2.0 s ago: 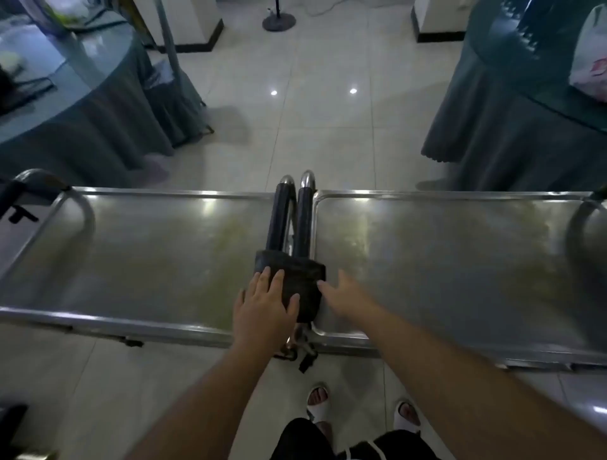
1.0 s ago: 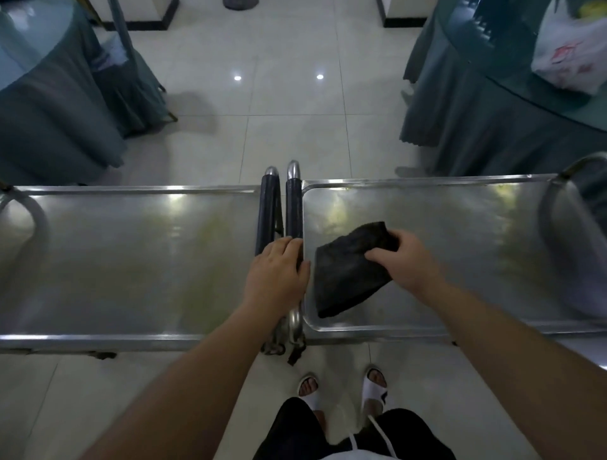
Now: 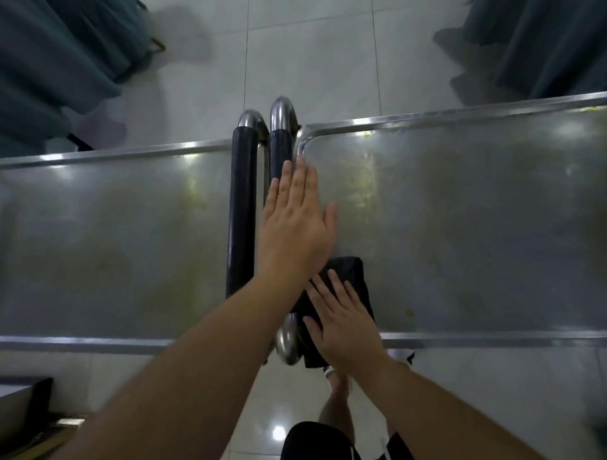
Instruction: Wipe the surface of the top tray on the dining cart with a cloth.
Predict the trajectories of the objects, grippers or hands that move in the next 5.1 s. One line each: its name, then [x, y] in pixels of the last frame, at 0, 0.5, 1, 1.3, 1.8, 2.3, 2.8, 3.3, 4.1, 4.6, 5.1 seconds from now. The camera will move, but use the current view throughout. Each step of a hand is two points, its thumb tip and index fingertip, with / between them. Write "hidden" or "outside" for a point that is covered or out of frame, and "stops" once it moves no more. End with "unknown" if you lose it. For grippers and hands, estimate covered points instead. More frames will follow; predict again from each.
dark folded cloth: [337, 299] [326, 163] [363, 235] [393, 296] [382, 147] [458, 293] [450, 151] [502, 263] [519, 144] [583, 292] [348, 305]
right hand: [308, 315]/[311, 281] [303, 175]/[309, 146] [336, 245]/[342, 212] [368, 311]/[370, 272] [359, 157]/[361, 126] [428, 305]/[433, 266] [421, 152]/[429, 124] [469, 269]/[473, 233] [487, 145]/[494, 115] [544, 300]/[550, 263] [323, 321]/[327, 283]

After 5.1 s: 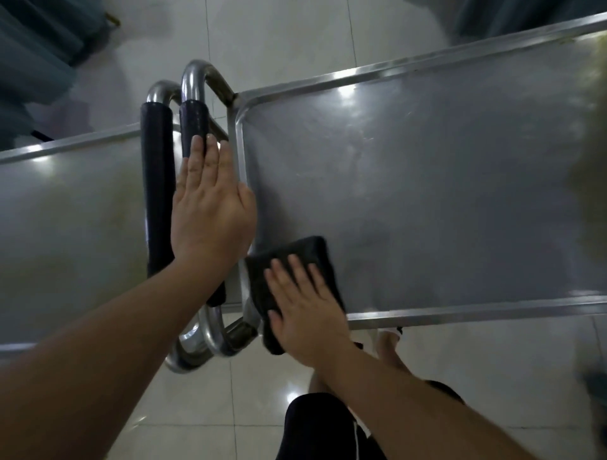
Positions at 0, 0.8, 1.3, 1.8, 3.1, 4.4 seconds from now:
dark folded cloth: [295, 289] [470, 197] [283, 239] [498, 135] [314, 100] [283, 223]
right hand: [274, 307]/[276, 267] [436, 192]/[471, 167] [252, 259]/[243, 221] [462, 120]/[503, 101] [278, 103]/[297, 68] [253, 231]/[254, 197]

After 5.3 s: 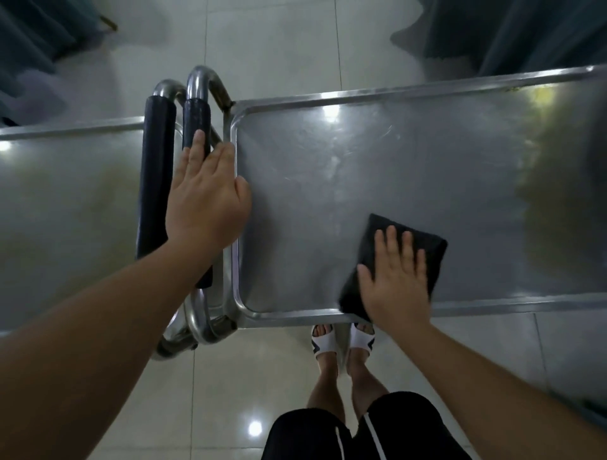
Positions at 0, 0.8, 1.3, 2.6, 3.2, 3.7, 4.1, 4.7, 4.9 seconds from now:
dark folded cloth: [395, 268] [386, 261] [503, 255] [446, 221] outside [451, 159] outside [417, 128] [415, 120]
left hand: [237, 172]/[224, 139] [281, 218]/[281, 184] [408, 218]/[396, 186] [399, 211]/[384, 179] stops
right hand: [365, 264]/[385, 233] [360, 267]/[364, 230] [475, 259]/[477, 222] [425, 235]/[415, 199] outside [437, 176]/[422, 143] [600, 99]/outside [396, 135]/[392, 102] [399, 129]/[388, 101]

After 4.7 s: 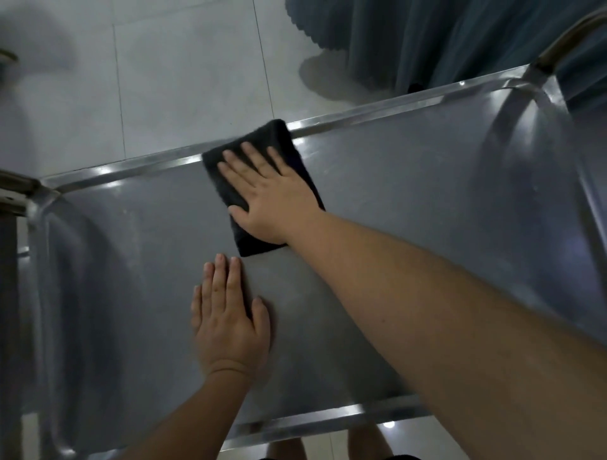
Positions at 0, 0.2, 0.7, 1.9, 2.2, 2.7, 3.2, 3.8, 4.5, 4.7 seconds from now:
dark folded cloth: [264, 187] [261, 176] [507, 119] [507, 234] [470, 132] [469, 229] [455, 321] [381, 150] [350, 295] [305, 188]
right hand: [231, 204]/[226, 159] [235, 195]/[221, 158] [474, 104]/[492, 68] [469, 236]/[476, 192] [431, 127]/[448, 82] [434, 237]/[443, 191] [422, 329]/[424, 278] [343, 149]/[361, 107] [321, 310]/[320, 261] [271, 200]/[277, 155]

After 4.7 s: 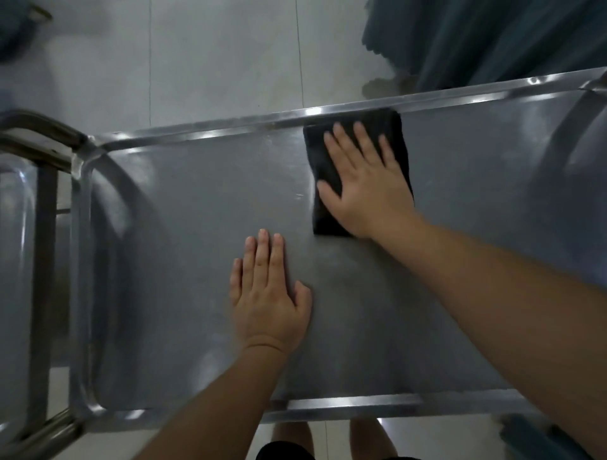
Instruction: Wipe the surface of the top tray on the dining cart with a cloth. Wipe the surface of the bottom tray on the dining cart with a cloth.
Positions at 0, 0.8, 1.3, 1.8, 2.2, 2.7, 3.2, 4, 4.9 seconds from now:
dark folded cloth: [358, 172] [340, 258] [327, 381] [326, 411] outside outside outside [217, 420] [209, 339]
left hand: [293, 281]/[268, 236] [283, 283]/[271, 236] [274, 290]/[268, 249] [225, 420]/[227, 361] outside/[201, 439] outside outside [170, 437]/[170, 415] [159, 360]/[168, 356]
right hand: [322, 180]/[333, 135] [306, 265]/[319, 221] [270, 428]/[302, 338] [327, 438]/[300, 389] outside outside outside [231, 441]/[223, 414] [201, 354]/[197, 328]

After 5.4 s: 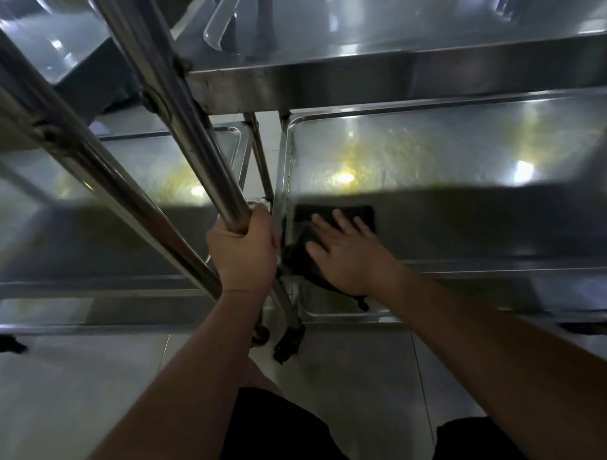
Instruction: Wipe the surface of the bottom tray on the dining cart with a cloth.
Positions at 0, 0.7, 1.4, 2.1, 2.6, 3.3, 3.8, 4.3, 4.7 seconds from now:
dark folded cloth: [329, 245] [315, 255] [295, 218] [361, 255] [421, 254] outside outside outside outside
left hand: [258, 206]/[265, 231] [261, 209]/[261, 235] [261, 210]/[259, 236] [256, 206]/[263, 225] [328, 297]/[315, 282] [531, 288]/[516, 235] outside/[606, 235] outside/[600, 240] outside/[593, 240]
right hand: [311, 244]/[309, 218] [295, 266]/[269, 242] [265, 218]/[256, 201] [344, 286]/[330, 245] [404, 287]/[392, 241] [592, 282]/[574, 232] outside outside outside

